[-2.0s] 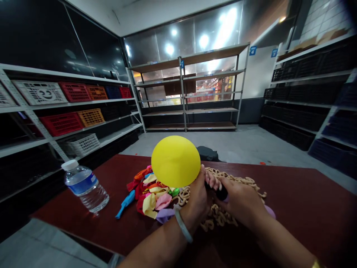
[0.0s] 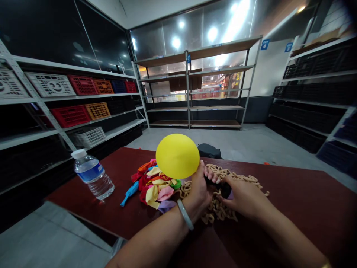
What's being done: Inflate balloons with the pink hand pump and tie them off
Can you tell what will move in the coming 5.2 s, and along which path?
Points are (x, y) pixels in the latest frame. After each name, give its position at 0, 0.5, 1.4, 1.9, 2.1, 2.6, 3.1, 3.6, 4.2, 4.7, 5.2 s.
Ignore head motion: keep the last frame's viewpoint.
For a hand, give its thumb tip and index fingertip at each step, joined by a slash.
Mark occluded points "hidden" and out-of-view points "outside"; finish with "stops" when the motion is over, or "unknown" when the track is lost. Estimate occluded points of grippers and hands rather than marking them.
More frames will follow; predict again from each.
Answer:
yellow balloon: (177, 156) (158, 147) (172, 148) (166, 151) (178, 154) (156, 146) (170, 152) (167, 148) (170, 150) (170, 146) (155, 151)
pink hand pump: (237, 196) (243, 195) (238, 196) (246, 196) (241, 197) (245, 197) (251, 197) (241, 195) (249, 196) (241, 194) (248, 193)
left hand: (202, 160)/(207, 174) (183, 148)/(185, 162) (200, 155)/(201, 169) (193, 153)/(193, 165) (206, 160)/(208, 173) (185, 148)/(185, 162) (197, 156)/(200, 169) (196, 153)/(198, 168) (199, 155)/(199, 168) (199, 154)/(200, 168) (187, 150)/(187, 162)
right hand: (222, 195)/(222, 185) (228, 197)/(226, 186) (221, 196)/(219, 185) (230, 198)/(229, 189) (225, 198)/(224, 188) (227, 197)/(224, 185) (225, 192)/(227, 184) (220, 193)/(220, 182) (225, 192)/(227, 186) (218, 192)/(220, 183) (228, 190)/(230, 181)

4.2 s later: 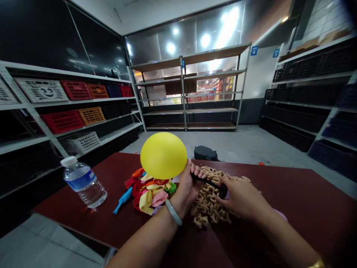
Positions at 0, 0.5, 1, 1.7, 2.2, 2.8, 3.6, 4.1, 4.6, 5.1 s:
yellow balloon: (163, 155) (163, 151) (148, 156) (155, 151) (157, 153) (169, 158) (163, 155) (197, 154) (226, 156) (226, 155)
pink hand pump: (239, 198) (231, 196) (238, 194) (228, 197) (236, 198) (228, 197) (283, 188) (296, 201) stops
left hand: (192, 159)/(193, 171) (192, 158)/(193, 171) (180, 154)/(181, 166) (185, 155)/(187, 170) (186, 157)/(187, 169) (198, 164)/(201, 179) (187, 158)/(190, 173) (210, 172)/(210, 183) (226, 189)/(224, 186) (228, 185)/(230, 194)
right hand: (218, 195)/(221, 188) (212, 195)/(214, 186) (222, 192)/(224, 184) (213, 195)/(215, 184) (219, 195)/(222, 188) (211, 195)/(208, 180) (252, 169)/(258, 168) (222, 179)/(217, 172) (220, 180)/(214, 175) (220, 180)/(222, 183)

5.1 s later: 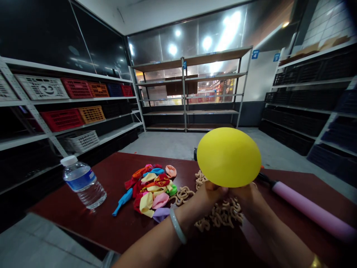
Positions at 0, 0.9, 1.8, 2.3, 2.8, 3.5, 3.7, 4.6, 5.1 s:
yellow balloon: (229, 157) (196, 142) (218, 153) (223, 156) (205, 148) (215, 142) (207, 145) (209, 150) (211, 150)
left hand: (231, 188)/(232, 197) (192, 158)/(193, 166) (212, 171)/(213, 179) (219, 177)/(221, 181) (206, 169)/(204, 175) (208, 172)/(205, 175) (204, 166)/(202, 175) (210, 175)/(210, 181) (214, 173)/(218, 179)
right hand: (222, 183)/(224, 185) (226, 182)/(224, 181) (220, 187)/(218, 186) (220, 185)/(218, 183) (200, 158)/(197, 158) (210, 173)/(208, 174) (210, 175)/(210, 174) (211, 176)/(213, 174) (217, 174)/(218, 175)

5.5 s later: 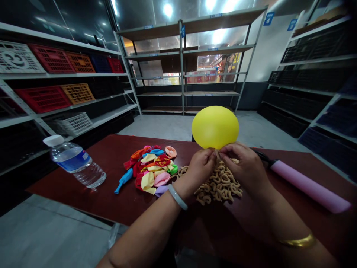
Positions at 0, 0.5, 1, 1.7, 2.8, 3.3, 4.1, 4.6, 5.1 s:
yellow balloon: (215, 127) (218, 126) (215, 125) (215, 127) (201, 124) (185, 138) hidden hidden hidden
pink hand pump: (300, 180) (300, 180) (300, 180) (300, 180) (300, 180) (300, 180) (300, 180) (300, 180) (266, 170)
peach balloon: (171, 151) (171, 151) (171, 151) (171, 151) (171, 151) (171, 151) (196, 132) (207, 146) (191, 143)
left hand: (218, 153)/(220, 159) (220, 154)/(225, 157) (215, 152)/(219, 157) (219, 154)/(219, 161) (205, 153)/(205, 149) (198, 149)/(197, 142) (191, 137)/(190, 137) (212, 150)/(216, 155) (188, 140)/(190, 140)
right hand: (222, 154)/(223, 153) (223, 155)/(224, 155) (222, 156)/(219, 154) (224, 152)/(226, 155) (201, 137)/(205, 143) (182, 136)/(183, 134) (195, 128)/(198, 129) (231, 139)/(229, 136) unknown

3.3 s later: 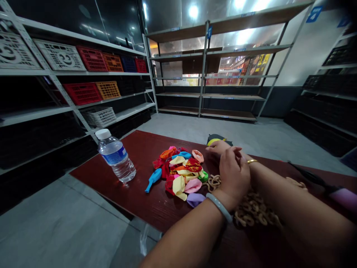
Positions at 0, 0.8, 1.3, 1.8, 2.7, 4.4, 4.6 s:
pink hand pump: (341, 197) (341, 197) (341, 197) (321, 189) (284, 175) (286, 189) (282, 189)
peach balloon: (197, 156) (234, 138) (250, 156) (227, 149) (216, 149) (180, 139) (193, 143)
left hand: (242, 158)/(241, 149) (233, 143)/(227, 143) (267, 162)/(270, 169) (229, 146)/(234, 147) (231, 145)/(230, 149) (204, 134)/(205, 147) (220, 141)/(222, 154)
right hand: (212, 139)/(212, 138) (240, 134)/(243, 135) (286, 151)/(279, 147) unknown

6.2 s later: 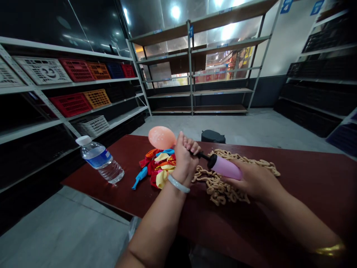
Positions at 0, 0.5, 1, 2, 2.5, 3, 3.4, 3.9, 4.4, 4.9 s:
pink hand pump: (226, 167) (231, 170) (231, 174) (224, 167) (243, 169) (224, 167) (245, 167) (229, 172) (251, 169) (229, 171)
peach balloon: (162, 138) (160, 138) (175, 142) (168, 138) (156, 142) (168, 141) (151, 139) (170, 141) (154, 138) (170, 141)
left hand: (181, 131)/(184, 145) (181, 131)/(185, 144) (196, 135)/(202, 153) (189, 134)/(190, 148) (180, 133)/(183, 146) (191, 135)/(195, 149) (175, 131)/(176, 144) (199, 137)/(202, 154) (180, 131)/(182, 145) (200, 138)/(202, 154)
right hand: (225, 177)/(227, 162) (231, 177)/(231, 166) (221, 174)/(222, 157) (210, 169)/(215, 158) (229, 172)/(232, 157) (210, 167)/(214, 156) (233, 174)/(232, 160) (214, 173)/(217, 162) (240, 177)/(233, 162) (214, 173)/(217, 161)

